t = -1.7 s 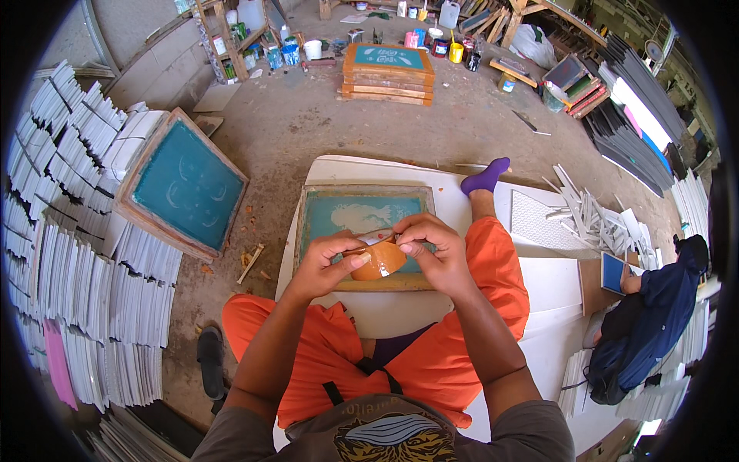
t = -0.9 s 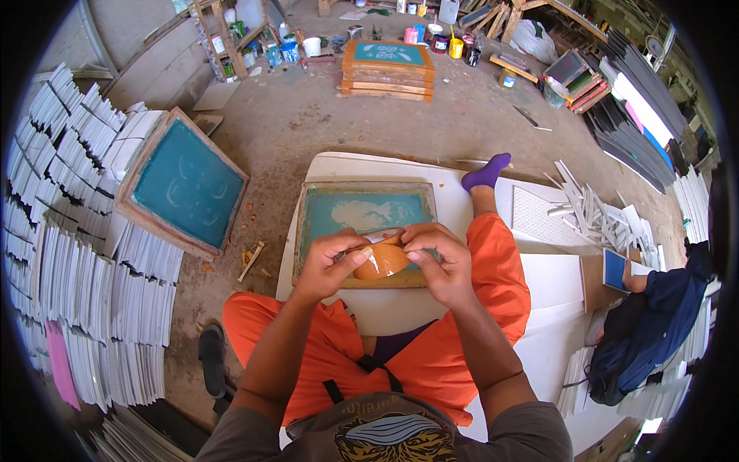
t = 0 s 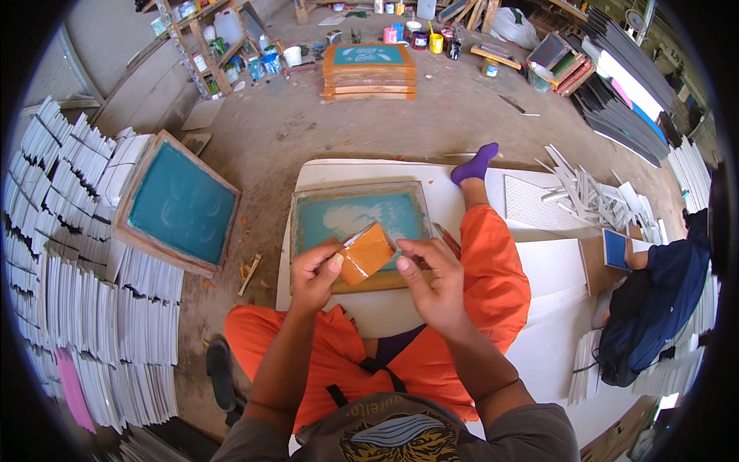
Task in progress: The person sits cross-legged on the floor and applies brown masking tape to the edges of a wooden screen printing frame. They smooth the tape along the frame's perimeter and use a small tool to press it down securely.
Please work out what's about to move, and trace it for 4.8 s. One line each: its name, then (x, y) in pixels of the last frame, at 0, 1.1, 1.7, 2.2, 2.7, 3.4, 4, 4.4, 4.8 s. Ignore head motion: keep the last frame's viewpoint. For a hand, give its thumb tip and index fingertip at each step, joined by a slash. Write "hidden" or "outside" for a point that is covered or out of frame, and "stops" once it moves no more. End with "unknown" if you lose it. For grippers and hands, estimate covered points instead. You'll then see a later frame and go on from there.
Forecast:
roll of brown tape: (367, 253) (359, 245) (362, 244) (367, 241) (375, 236) (380, 246) (375, 253) (373, 252) (370, 245)
left hand: (340, 262)/(349, 251) (359, 270)/(354, 257) (369, 271)/(362, 258) (374, 266)/(367, 251) (380, 260)/(372, 242) (390, 270)/(382, 251) (378, 269)/(370, 253) (382, 270)/(374, 254) (383, 261)/(368, 244)
right hand: (403, 258)/(403, 242) (393, 244)/(395, 250) (400, 247)/(399, 254) (396, 253)/(399, 258) (394, 252)/(394, 258) (403, 241)/(408, 240) (401, 263)/(400, 235) (385, 239)/(384, 234) (378, 246)/(379, 244)

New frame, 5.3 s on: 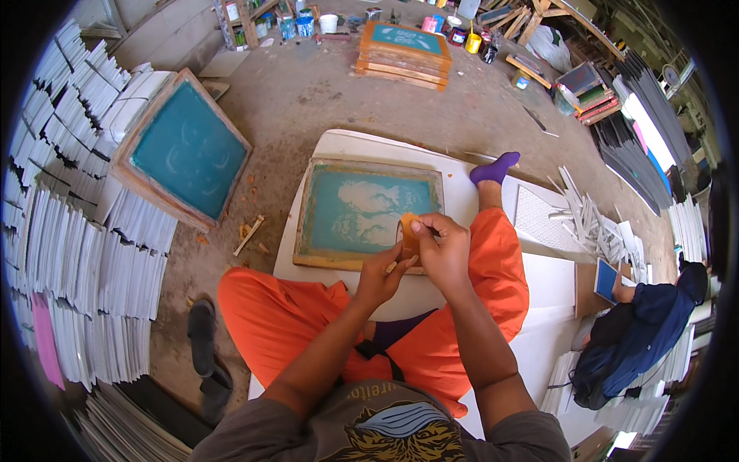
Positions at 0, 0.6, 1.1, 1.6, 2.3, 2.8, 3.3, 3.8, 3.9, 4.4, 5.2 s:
roll of brown tape: (408, 237) (411, 237) (423, 253) (417, 251) (405, 296) (376, 296) (352, 295) (328, 269) (339, 258) (378, 258) (419, 261)
left hand: (411, 261)/(408, 236) (417, 254)/(410, 234) (423, 263)/(424, 250) (413, 260)/(399, 232) (393, 275)/(399, 274) (345, 260)/(356, 263) (323, 265)/(322, 263) (293, 244)/(291, 245) (306, 238)/(305, 232) (345, 238)/(361, 236) (329, 240)/(333, 242)
right hand: (417, 222)/(416, 223) (416, 223)/(414, 224) (427, 223)/(425, 225) (422, 255)/(420, 250) (398, 187)/(401, 186) (393, 210)/(392, 220) (393, 283)/(390, 267) (383, 277)/(383, 258) (373, 289)/(390, 261) (376, 283)/(385, 267) (419, 278)/(424, 260)

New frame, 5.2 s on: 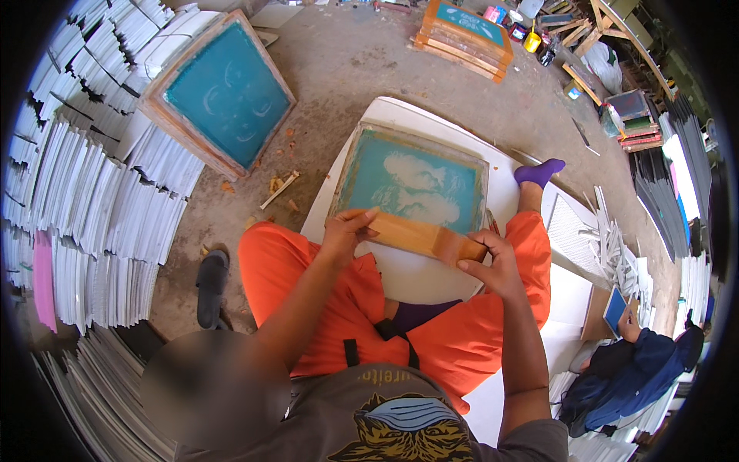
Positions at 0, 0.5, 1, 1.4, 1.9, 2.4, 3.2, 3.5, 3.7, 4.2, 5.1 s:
roll of brown tape: (461, 249) (440, 229) (433, 231) (450, 211) (459, 225) (488, 258) (455, 240) (449, 236) (447, 229) (437, 224) (428, 219)
long torn strip of brown tape: hidden hidden hidden hidden hidden hidden (298, 191) (290, 188) (285, 170) (280, 183) (277, 181)
left hand: (371, 209)/(373, 213) (340, 194)/(340, 199) (340, 204)/(338, 208) (346, 182)/(344, 188) (347, 188)/(345, 193) (306, 195)/(307, 200) (267, 175)/(266, 180) (247, 165)/(243, 164) (245, 164)/(242, 161) (246, 152)/(240, 153) (261, 161)/(255, 161)
right hand: (459, 267)/(467, 249) (435, 254)/(443, 222) (429, 250)/(436, 220) (449, 229)/(459, 197) (455, 242)/(459, 209) (482, 272)/(491, 247) (447, 261)/(463, 227) (441, 259)/(459, 222) (441, 255)/(459, 217) (437, 247)/(452, 211) (441, 239)/(448, 202)

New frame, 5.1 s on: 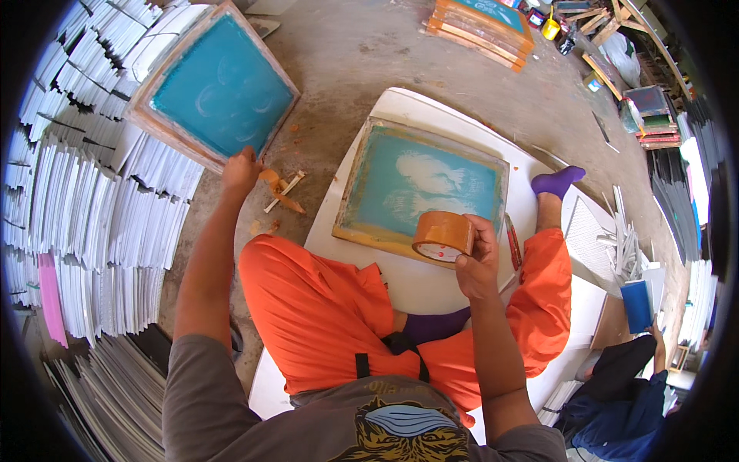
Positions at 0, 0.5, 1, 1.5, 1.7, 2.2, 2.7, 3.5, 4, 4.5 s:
roll of brown tape: (443, 237) (448, 236) (446, 234) (450, 244) (451, 247) (440, 261) (443, 278) (445, 286) (438, 282) (403, 259)
left hand: (261, 162)/(255, 162) (264, 165)/(258, 162) (409, 223)/(423, 218) (428, 236)/(438, 236) (429, 247)/(436, 244) (423, 263)/(432, 249) (435, 290)/(442, 271) (433, 307)/(447, 281) (416, 305)/(429, 289) (368, 251)/(385, 262)
right hand: (456, 261)/(466, 217) (474, 255)/(470, 211) (488, 230)/(461, 205) (480, 241)/(486, 218) (470, 252)/(486, 227) (473, 251)/(475, 250) (492, 246)/(488, 249) (528, 232)/(517, 236) (562, 222)/(551, 223) (563, 228)/(554, 231)

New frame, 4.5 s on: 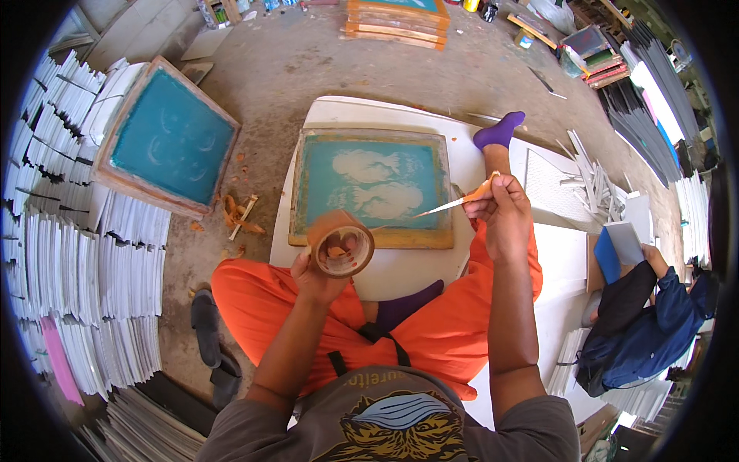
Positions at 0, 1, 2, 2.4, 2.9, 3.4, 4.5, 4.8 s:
roll of brown tape: (341, 244) (302, 207) (317, 205) (325, 203) (338, 195) (348, 211) (368, 264) (356, 256)
left hand: (309, 245)/(326, 251) (272, 217)/(291, 194) (283, 209)/(310, 182) (350, 230)/(331, 192) (338, 218)/(353, 201) (366, 246)/(370, 217) (363, 290)/(360, 280) (354, 276)/(354, 269)
right hand: (498, 176)/(490, 181) (509, 200)/(498, 202) (344, 214)/(351, 203) (361, 218)/(360, 221) (368, 217)/(364, 225) (418, 219)/(410, 227) (488, 166)/(472, 172) (485, 163)/(470, 166)

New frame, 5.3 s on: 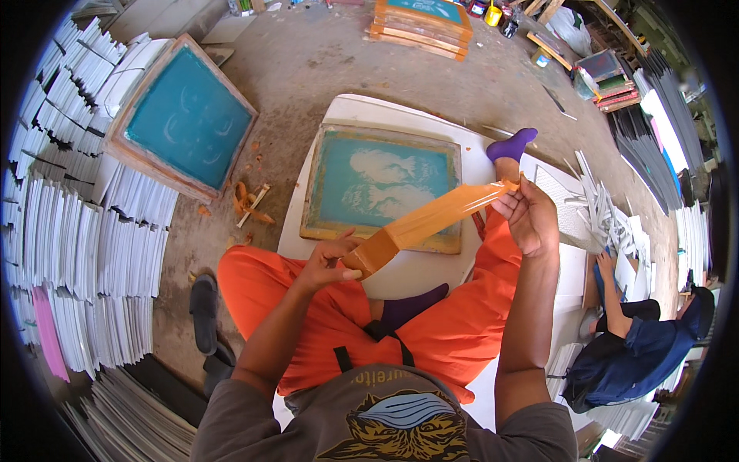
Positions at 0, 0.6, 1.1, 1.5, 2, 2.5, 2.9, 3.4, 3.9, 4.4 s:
roll of brown tape: (369, 254) (386, 256) (389, 260) hidden hidden hidden hidden hidden (355, 229) (392, 229)
small scrap of brown tape: hidden hidden hidden hidden (410, 174) (291, 171) hidden hidden hidden hidden
left hand: (352, 276)/(361, 267) (387, 264)/(384, 249) (412, 252)/(392, 226) (391, 229)/(385, 222) (356, 233)/(357, 225) (326, 258)/(324, 248) (320, 252)/(320, 238) (324, 234)/(321, 224) (313, 200)/(316, 194) (270, 200)/(281, 205)
right hand: (525, 176)/(508, 172) (483, 212)/(476, 216) (437, 225)/(433, 230) (399, 228)/(403, 225) (416, 181)/(415, 174) (295, 180)/(300, 179) (292, 191)/(281, 180) (327, 187)/(331, 187) (350, 249)/(363, 217) (396, 242)/(391, 211)

